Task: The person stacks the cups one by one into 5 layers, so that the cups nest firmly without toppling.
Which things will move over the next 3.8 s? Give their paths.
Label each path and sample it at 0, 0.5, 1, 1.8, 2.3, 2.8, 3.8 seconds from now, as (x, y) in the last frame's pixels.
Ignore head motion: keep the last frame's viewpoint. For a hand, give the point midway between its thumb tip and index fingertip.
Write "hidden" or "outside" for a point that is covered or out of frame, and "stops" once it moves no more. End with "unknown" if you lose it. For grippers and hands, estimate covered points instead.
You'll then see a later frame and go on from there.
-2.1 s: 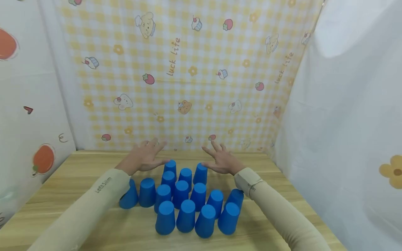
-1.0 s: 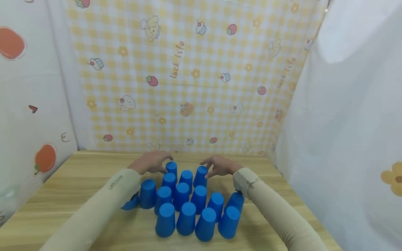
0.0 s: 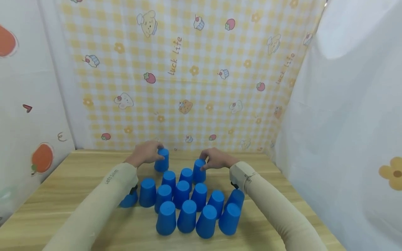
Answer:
blue plastic cup: (199, 171) (194, 162) (183, 160) (175, 159) (172, 161) stops
blue plastic cup: (129, 199) (129, 199) (129, 199) (129, 199) (121, 185) (122, 186) (124, 180)
left hand: (160, 153) (154, 153) (152, 154) (132, 173) (121, 186) (121, 186) (123, 180)
right hand: (197, 167) (192, 158) (181, 154) (174, 154) (170, 156) (169, 157) (173, 155)

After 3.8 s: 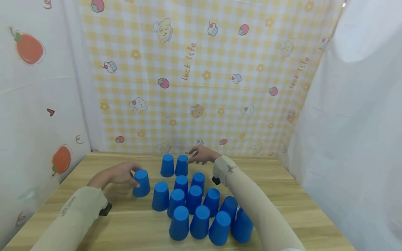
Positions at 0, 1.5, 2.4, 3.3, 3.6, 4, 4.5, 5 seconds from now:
blue plastic cup: (141, 183) (153, 168) (157, 165) stops
blue plastic cup: (198, 182) (198, 182) (198, 182) (202, 180) (204, 179) (208, 178) (209, 177) (211, 176)
left hand: (137, 182) (149, 163) (152, 161) (142, 161) (148, 164) (157, 179) (156, 189) (161, 189)
right hand: (185, 159) (199, 180) (197, 179) (202, 176) (204, 174) (208, 172) (210, 171) (212, 171)

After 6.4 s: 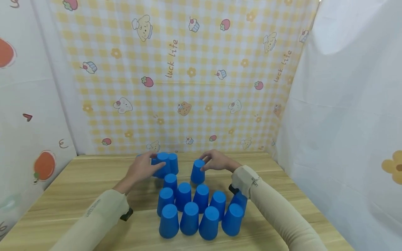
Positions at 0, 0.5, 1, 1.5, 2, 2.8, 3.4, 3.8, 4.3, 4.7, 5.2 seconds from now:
blue plastic cup: (162, 165) (172, 163) (180, 162) (183, 161) (185, 163) stops
left hand: (158, 159) (169, 158) (178, 155) (181, 154) (183, 158) (182, 160) (182, 159) (182, 158) (180, 156) (175, 157) (170, 179)

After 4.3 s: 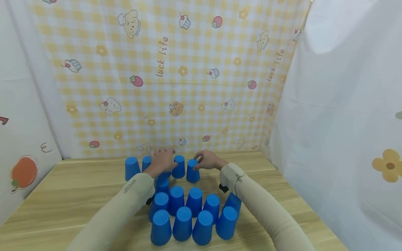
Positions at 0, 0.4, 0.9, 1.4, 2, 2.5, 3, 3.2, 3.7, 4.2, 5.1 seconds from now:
blue plastic cup: (194, 202) (194, 202) (194, 202) (194, 202) (194, 202) (194, 202) (194, 202) (194, 202) (194, 202) (194, 201) (192, 176)
left hand: (172, 158) (166, 160) (162, 182) (159, 183) (159, 184) (158, 184) (158, 184) (158, 185) (158, 185) (156, 184) (158, 180)
right hand: (191, 166) (190, 165) (190, 163) (191, 161) (193, 160) (193, 161) (186, 178) (187, 184) (191, 193) (192, 195) (191, 169)

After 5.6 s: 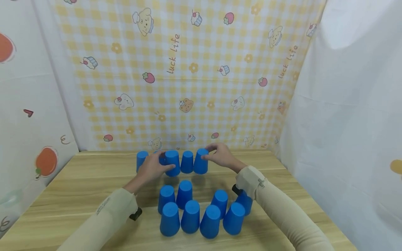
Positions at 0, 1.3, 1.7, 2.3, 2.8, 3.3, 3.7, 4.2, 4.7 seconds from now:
blue plastic cup: (172, 163) (179, 146) stops
blue plastic cup: (201, 161) (198, 147) (197, 147) stops
left hand: (168, 159) (175, 142) (176, 141) (175, 144) (175, 144) (170, 147) (169, 155) (170, 173) (168, 186)
right hand: (200, 154) (197, 141) (196, 140) (196, 139) (195, 138) (197, 140) (202, 144) (202, 155) (208, 174)

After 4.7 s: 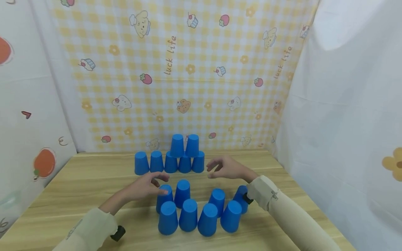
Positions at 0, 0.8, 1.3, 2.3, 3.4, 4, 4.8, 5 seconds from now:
blue plastic cup: (165, 197) (165, 196) (165, 192) (162, 187) (156, 165) (149, 157) (141, 150) (141, 148)
blue plastic cup: (217, 202) (217, 202) (214, 198) (209, 190) (199, 165) (180, 159) (162, 151) (161, 149)
left hand: (165, 185) (166, 192) (165, 190) (160, 184) (151, 161) (144, 152) (135, 145) (135, 144)
right hand: (205, 173) (208, 192) (212, 195) (207, 185) (198, 160) (177, 152) (160, 143) (159, 142)

